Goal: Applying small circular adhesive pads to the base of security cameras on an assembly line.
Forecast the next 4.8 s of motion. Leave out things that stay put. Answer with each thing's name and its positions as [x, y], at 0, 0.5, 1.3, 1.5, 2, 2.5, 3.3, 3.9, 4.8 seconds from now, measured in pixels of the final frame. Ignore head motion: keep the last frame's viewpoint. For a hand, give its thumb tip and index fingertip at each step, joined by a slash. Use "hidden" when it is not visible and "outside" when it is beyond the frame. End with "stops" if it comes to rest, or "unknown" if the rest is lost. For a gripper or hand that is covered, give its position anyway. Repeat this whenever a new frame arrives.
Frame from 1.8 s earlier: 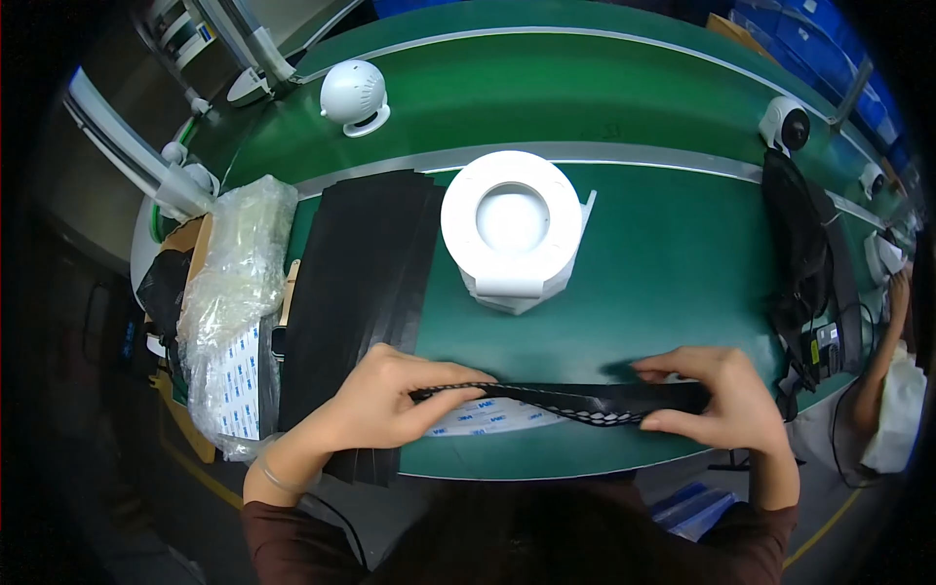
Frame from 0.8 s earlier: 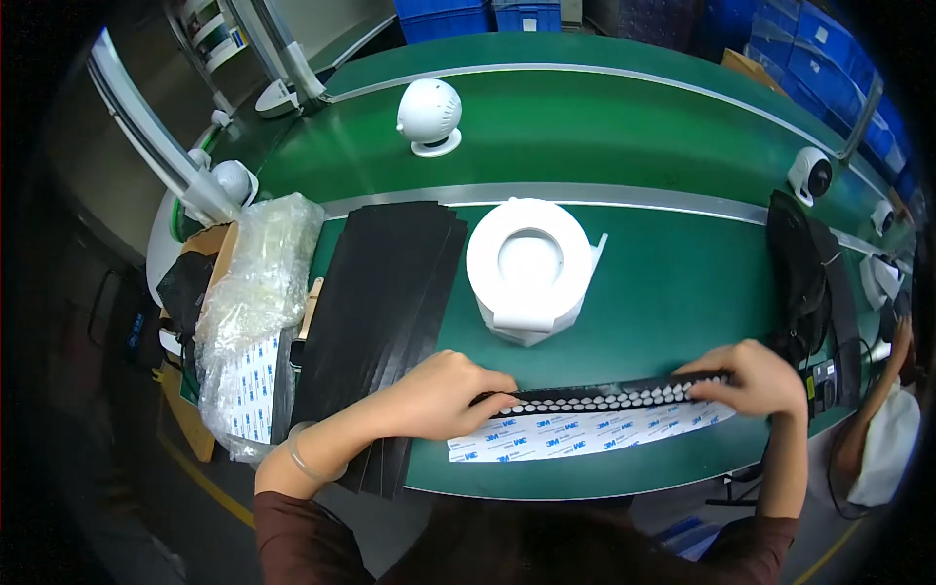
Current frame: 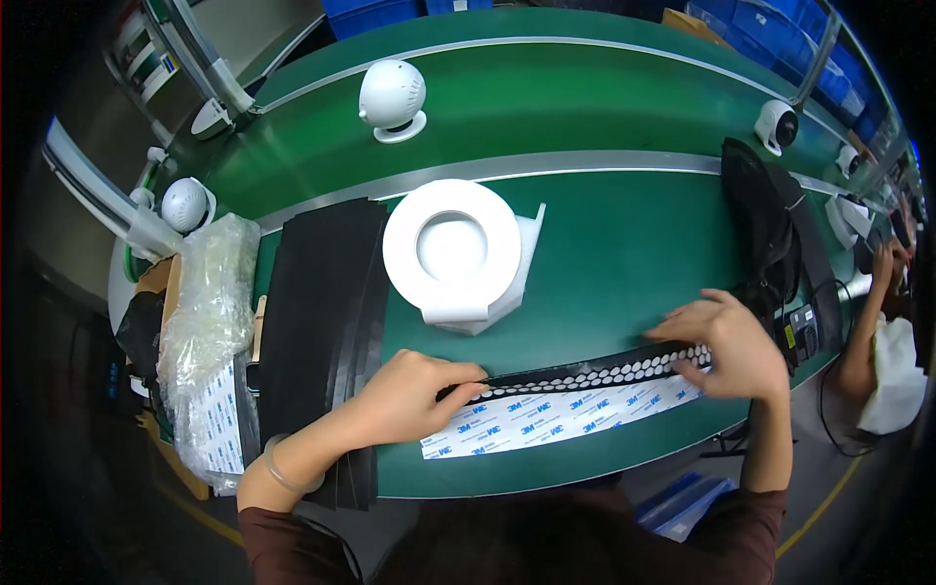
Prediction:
black strip of round adhesive pads: [592, 376] [570, 355] [535, 387] [531, 388] [527, 386] [598, 342] [510, 396] [509, 400] [499, 351]
left hand: [481, 393]/[481, 391] [460, 384]/[463, 374] [458, 412]/[455, 401] [458, 414]/[454, 403] [452, 413]/[449, 400] [447, 409]/[449, 395] [439, 400]/[439, 392] [437, 401]/[441, 394] [452, 396]/[419, 298]
right hand: [683, 363]/[656, 338] [589, 356]/[581, 331] [488, 397]/[474, 382] [488, 400]/[474, 387] [487, 402]/[474, 387] [482, 395]/[464, 381] [471, 398]/[457, 380] [469, 398]/[463, 384] [446, 266]/[452, 259]

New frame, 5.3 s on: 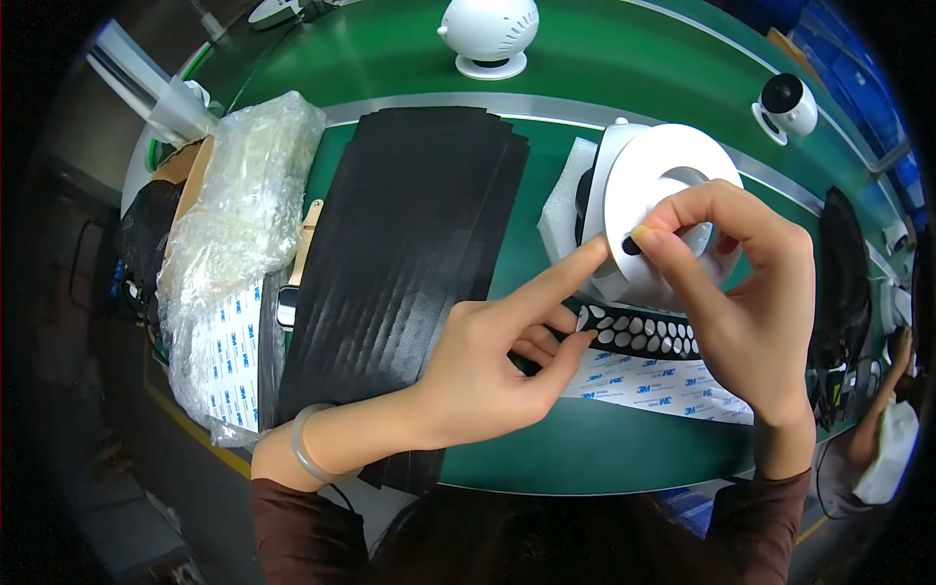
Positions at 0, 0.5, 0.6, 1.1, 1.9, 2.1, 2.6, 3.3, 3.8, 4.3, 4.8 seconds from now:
black strip of round adhesive pads: [665, 336] [658, 337] [669, 341] [677, 348] [703, 365] [699, 379] [679, 377] [674, 382] [679, 385] [667, 353] [662, 352]
white round security camera: [490, 31] [490, 31] [490, 31] [573, 35] [808, 243] stops
left hand: [575, 345]/[598, 232] [569, 347]/[593, 237] [572, 348]/[592, 239] [567, 358]/[585, 317] [585, 383]/[604, 347] [593, 387]/[621, 351] [580, 360]/[591, 343] [580, 370]/[586, 354] [575, 362]/[585, 348] [549, 342]/[544, 245] [553, 343]/[561, 249]
right hand: [652, 237]/[660, 234] [660, 201]/[665, 166] [691, 89]/[688, 54] [556, 63]/outside [766, 352]/[792, 311] [653, 390]/[663, 359] [633, 372]/[637, 354] [630, 378]/[637, 356] [630, 388]/[640, 368] [722, 274]/[723, 270] [717, 274]/[721, 273]

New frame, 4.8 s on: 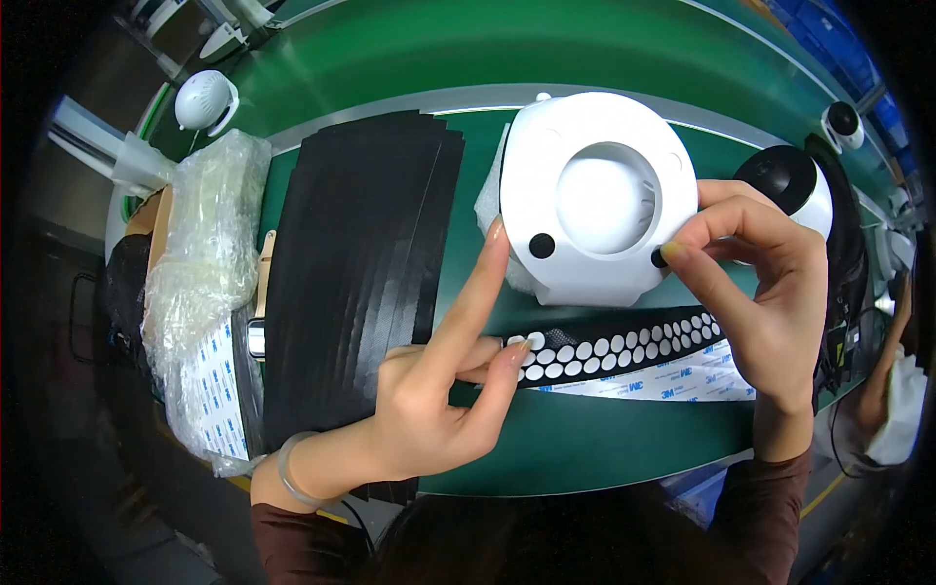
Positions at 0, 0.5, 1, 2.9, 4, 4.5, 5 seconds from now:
black strip of round adhesive pads: [622, 348] [627, 350] [651, 362] [606, 357] [635, 373] [631, 391] [616, 396]
left hand: [502, 349]/[490, 251] [506, 352]/[499, 263] [539, 378]/[546, 351] [518, 356]/[512, 240] [521, 361]/[535, 346] [531, 382]/[531, 370] [529, 383]/[527, 372]
right hand: [678, 254]/[683, 252] [678, 226]/[677, 169] [698, 304]/[710, 236] [599, 193]/[610, 185] [667, 315]/[663, 266] [596, 382]/[591, 370] [578, 388]/[576, 372]

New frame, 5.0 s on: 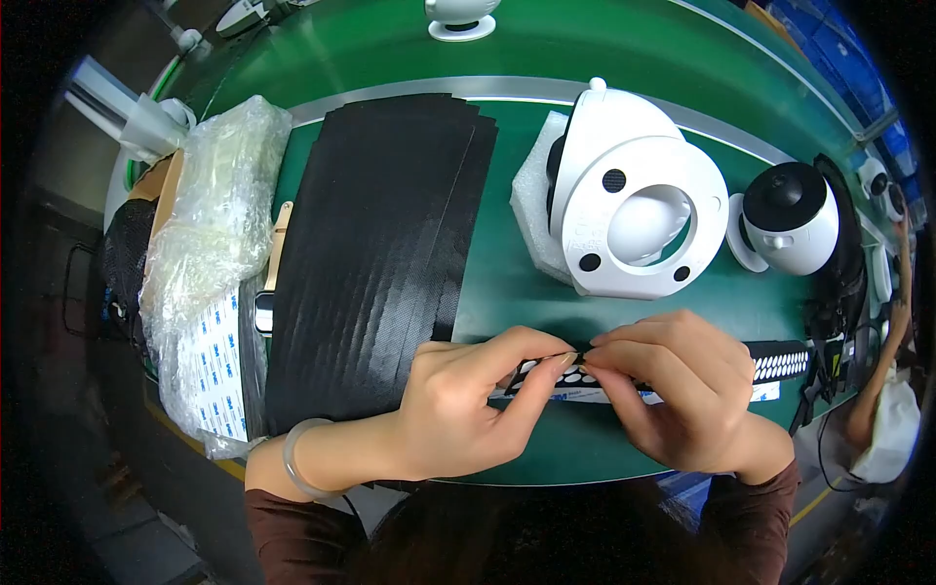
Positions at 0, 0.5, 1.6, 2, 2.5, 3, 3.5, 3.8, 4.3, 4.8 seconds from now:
black strip of round adhesive pads: [643, 376] [648, 376] [647, 357] [653, 358] [666, 358] [668, 361] [657, 362] [650, 365] [645, 358] [725, 326]
white round security camera: [636, 193] [636, 193] [634, 197] [637, 198] [639, 199] [655, 211] outside outside [771, 74] [771, 74]
white round security camera: [177, 117] [177, 117] [177, 117] [177, 117] [177, 117] [177, 117] [177, 117] [177, 117] [177, 117] [251, 43]
left hand: [558, 362]/[558, 351] [555, 360]/[556, 353] [544, 353]/[539, 255] [544, 354]/[539, 259] [539, 355]/[525, 252] [549, 358]/[540, 310] [554, 367]/[558, 350] [559, 373]/[562, 352] [565, 361]/[565, 347] [547, 404]/[549, 379]
right hand: [605, 369]/[608, 351] [608, 366]/[611, 348] [719, 204]/[720, 200] [716, 198]/[739, 170] [720, 206]/[695, 181] [660, 236]/[601, 116] [531, 6]/outside [596, 47]/[587, 46] [498, 41]/[490, 21] [294, 91]/[275, 23]

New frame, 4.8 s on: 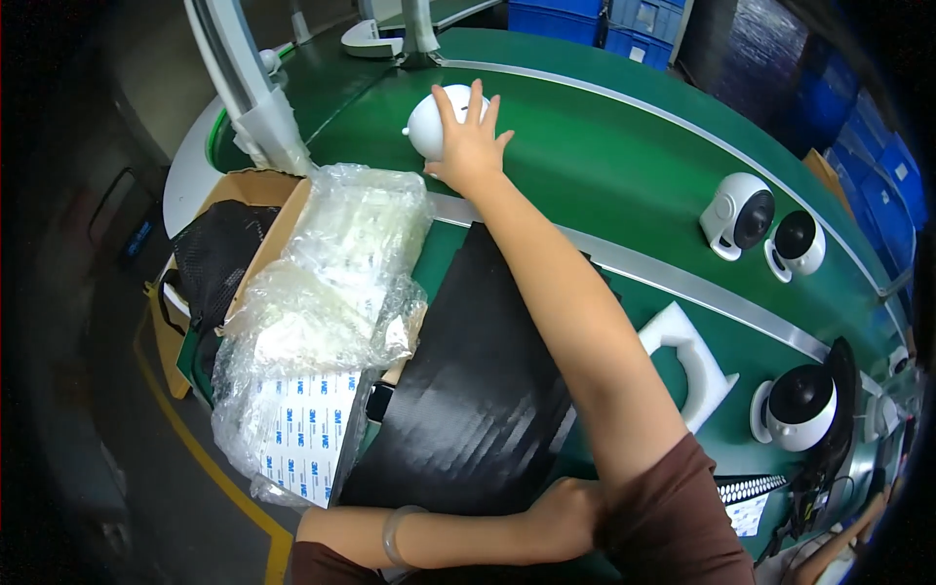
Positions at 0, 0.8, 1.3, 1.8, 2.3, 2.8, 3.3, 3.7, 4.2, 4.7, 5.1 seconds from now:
black strip of round adhesive pads: [739, 488] [665, 471] [686, 476] [697, 518] [688, 503] [677, 507] [681, 508] [671, 496] stops
white round security camera: [446, 124] [662, 378] [653, 367] [691, 397] stops
left hand: [601, 525]/[607, 508] [614, 457]/[610, 449] [607, 453]/[605, 451] [636, 510]/[638, 501] [622, 496]/[626, 487] [622, 498]/[621, 494] [623, 505]/[623, 499] [614, 491]/[616, 418] stops
right hand: [433, 169]/[439, 90] [681, 323]/[692, 300] [685, 343]/[688, 304] [680, 518]/[686, 503] [657, 496]/[664, 491] [653, 500]/[663, 496] [653, 503]/[663, 497] [729, 449]/[733, 440] [718, 438]/[723, 428] stops

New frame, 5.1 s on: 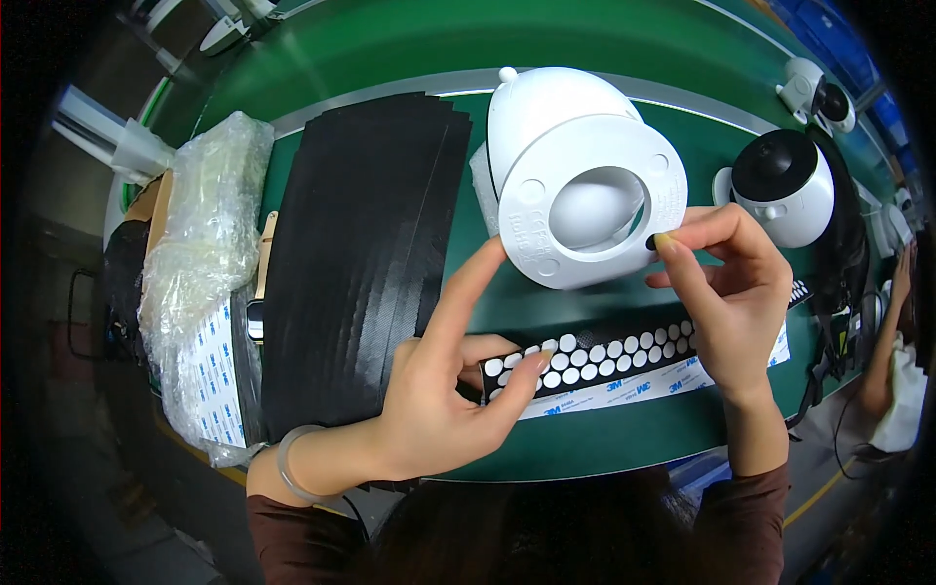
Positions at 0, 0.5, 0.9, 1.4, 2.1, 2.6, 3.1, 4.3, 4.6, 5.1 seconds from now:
black strip of round adhesive pads: [626, 350] [627, 363] [633, 365] [630, 367] [625, 374] [627, 384] [603, 360] [625, 379] [637, 387] [620, 384]
left hand: [531, 361]/[481, 239] [538, 376]/[539, 359] [542, 377]/[546, 361] [540, 370]/[529, 365] [533, 373]/[536, 370] [536, 384]/[535, 378] [527, 360]/[511, 268] [542, 380]/[547, 364] [536, 393]/[545, 374] [528, 392]/[536, 375]
right hand: [659, 246]/[673, 230] [629, 356]/[630, 339] [601, 370]/[604, 358] [598, 376]/[601, 370] [585, 382]/[584, 364] [586, 383]/[590, 369] [607, 278]/[599, 262] [630, 360]/[636, 329] [602, 390]/[604, 377] [581, 390]/[580, 376]

